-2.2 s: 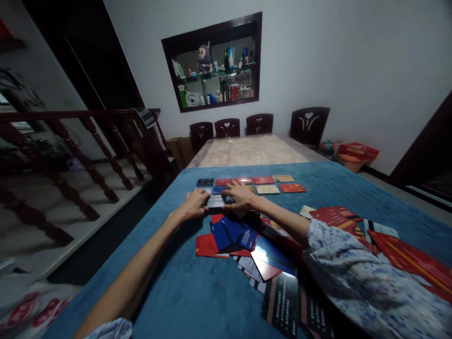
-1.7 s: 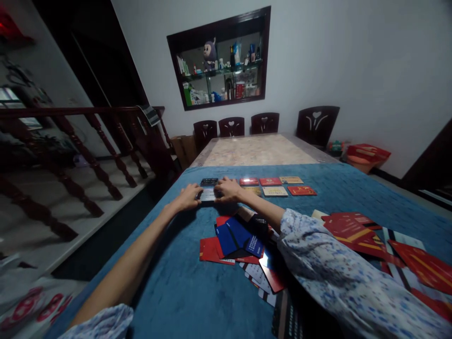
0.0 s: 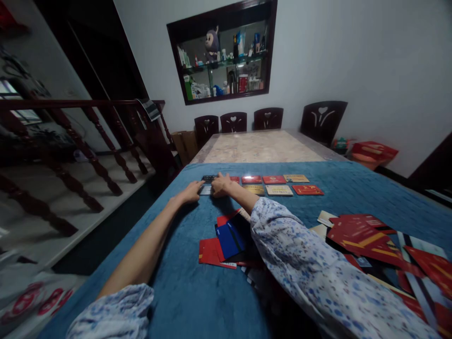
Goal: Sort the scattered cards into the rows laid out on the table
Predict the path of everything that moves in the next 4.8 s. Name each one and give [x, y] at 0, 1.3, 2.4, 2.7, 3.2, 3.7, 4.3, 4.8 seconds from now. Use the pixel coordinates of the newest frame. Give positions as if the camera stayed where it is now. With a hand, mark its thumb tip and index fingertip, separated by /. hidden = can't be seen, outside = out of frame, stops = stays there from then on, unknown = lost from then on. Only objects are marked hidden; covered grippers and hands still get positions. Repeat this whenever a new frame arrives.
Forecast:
blue card with white lettering: [238, 235] [238, 235] [240, 229] [241, 231] [241, 228] [241, 221] [236, 216] [236, 215]
left hand: [195, 197]/[205, 183] [230, 221]/[232, 222] [249, 240]/[237, 229] [246, 240]/[237, 235] [239, 239]/[236, 241] [228, 227]/[233, 226] [223, 227]/[229, 212] [222, 226]/[228, 209]
right hand: [215, 194]/[214, 190] [248, 217]/[233, 216] [255, 223]/[248, 224] [253, 224]/[242, 223] [252, 221]/[241, 221] [245, 212]/[241, 215] [248, 218]/[236, 206] [248, 222]/[236, 205]

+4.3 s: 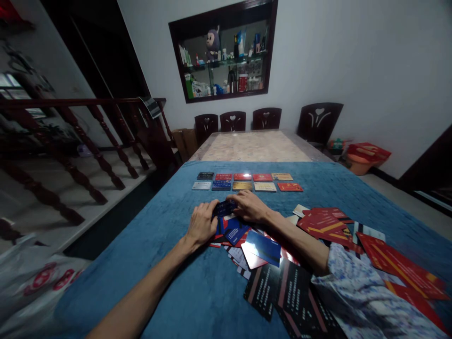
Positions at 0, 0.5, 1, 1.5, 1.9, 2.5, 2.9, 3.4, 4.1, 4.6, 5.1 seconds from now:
blue card with white lettering: [224, 207] [224, 206] [222, 208] [223, 205] [220, 196] [220, 186] stops
left hand: [214, 216]/[219, 204] [213, 215]/[219, 202] [218, 217]/[218, 201] [215, 214]/[219, 202] [213, 205]/[218, 194] [212, 192]/[217, 184] [214, 189]/[219, 183] [214, 189]/[218, 185] [211, 190]/[218, 187] [211, 190]/[218, 185] [213, 190]/[220, 183]
right hand: [236, 210]/[226, 200] [235, 213]/[226, 199] [231, 215]/[225, 198] [232, 213]/[228, 198] [230, 205]/[229, 194] [228, 192]/[229, 185] stops

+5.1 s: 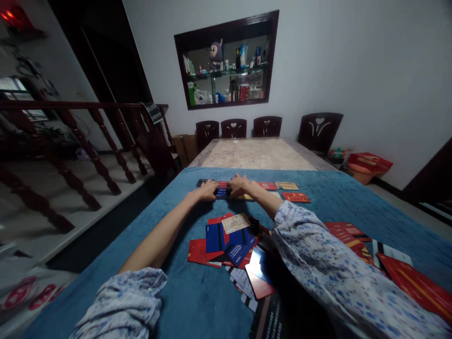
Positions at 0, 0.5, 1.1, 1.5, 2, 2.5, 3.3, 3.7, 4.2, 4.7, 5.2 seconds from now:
cream VIP card: [235, 223] [235, 223] [235, 223] [237, 226] [237, 225] [237, 223] [235, 217] stops
left hand: [213, 198]/[221, 191] [214, 197]/[221, 190] [220, 214]/[226, 210] [228, 230]/[231, 229] [228, 232]/[232, 225] [226, 225]/[232, 224] [217, 217]/[227, 211] [219, 222]/[228, 210] [219, 220]/[225, 207] stops
right hand: [232, 198]/[230, 191] [232, 191]/[232, 194] [243, 215]/[239, 211] [245, 226]/[241, 219] [245, 227]/[243, 224] [244, 221]/[240, 221] [241, 210]/[233, 205] [244, 215]/[234, 205] stops

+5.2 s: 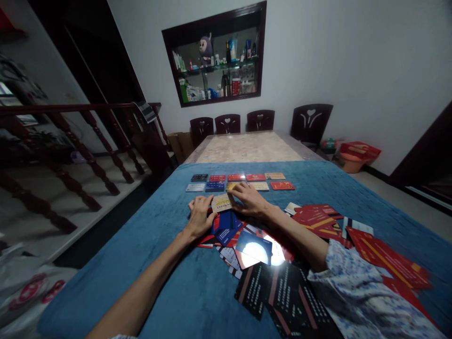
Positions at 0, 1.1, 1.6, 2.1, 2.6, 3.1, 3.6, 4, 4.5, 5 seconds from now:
cream VIP card: [222, 202] [235, 200] [249, 196] [256, 187] stops
left hand: [214, 212]/[215, 198] [225, 210]/[229, 198] [241, 204]/[244, 195] [248, 196]/[249, 189] [249, 191]/[251, 186] [249, 191]/[251, 187] [247, 192]/[249, 187] [249, 191]/[250, 186] [237, 188]/[239, 182] [215, 200]/[219, 197]
right hand: [233, 206]/[227, 194] [245, 208]/[243, 199] [261, 202]/[258, 196] [267, 193]/[264, 188] [267, 188]/[265, 184] [267, 187]/[264, 186] [269, 190]/[266, 188] [269, 189]/[266, 187] [261, 182]/[259, 180] [241, 190]/[240, 193]

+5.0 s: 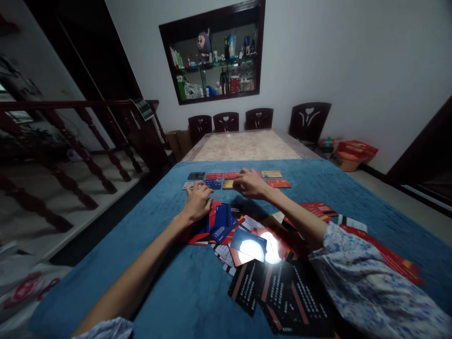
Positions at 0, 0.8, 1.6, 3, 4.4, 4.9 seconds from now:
blue card with white lettering: [203, 225] [198, 224] [201, 215] [200, 208] [201, 206] [202, 204]
left hand: [211, 198]/[215, 195] [192, 216]/[196, 222] [203, 222]/[200, 219] [189, 209]/[195, 208] [196, 216]/[198, 201] [195, 214]/[199, 200]
right hand: [237, 188]/[236, 191] [211, 221]/[202, 220] [206, 218]/[207, 214] [211, 207]/[203, 200] [211, 212]/[206, 196] [210, 212]/[208, 197]

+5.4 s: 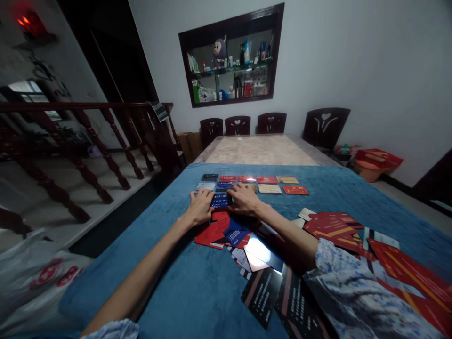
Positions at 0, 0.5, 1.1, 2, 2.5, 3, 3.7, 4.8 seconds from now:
blue card with white lettering: [220, 200] [224, 193] [227, 185] stops
left hand: [211, 209]/[218, 196] [215, 200]/[220, 191] [217, 190]/[223, 184] [218, 189]/[223, 186] [217, 191]/[224, 186] [216, 190]/[225, 186] [214, 190]/[225, 181] [231, 217]/[234, 218]
right hand: [228, 208]/[229, 197] [232, 199]/[232, 189] [233, 191]/[234, 186] [237, 189]/[234, 186] [235, 191]/[233, 188] [234, 193]/[233, 188] [233, 193]/[232, 185] [249, 211]/[232, 209]

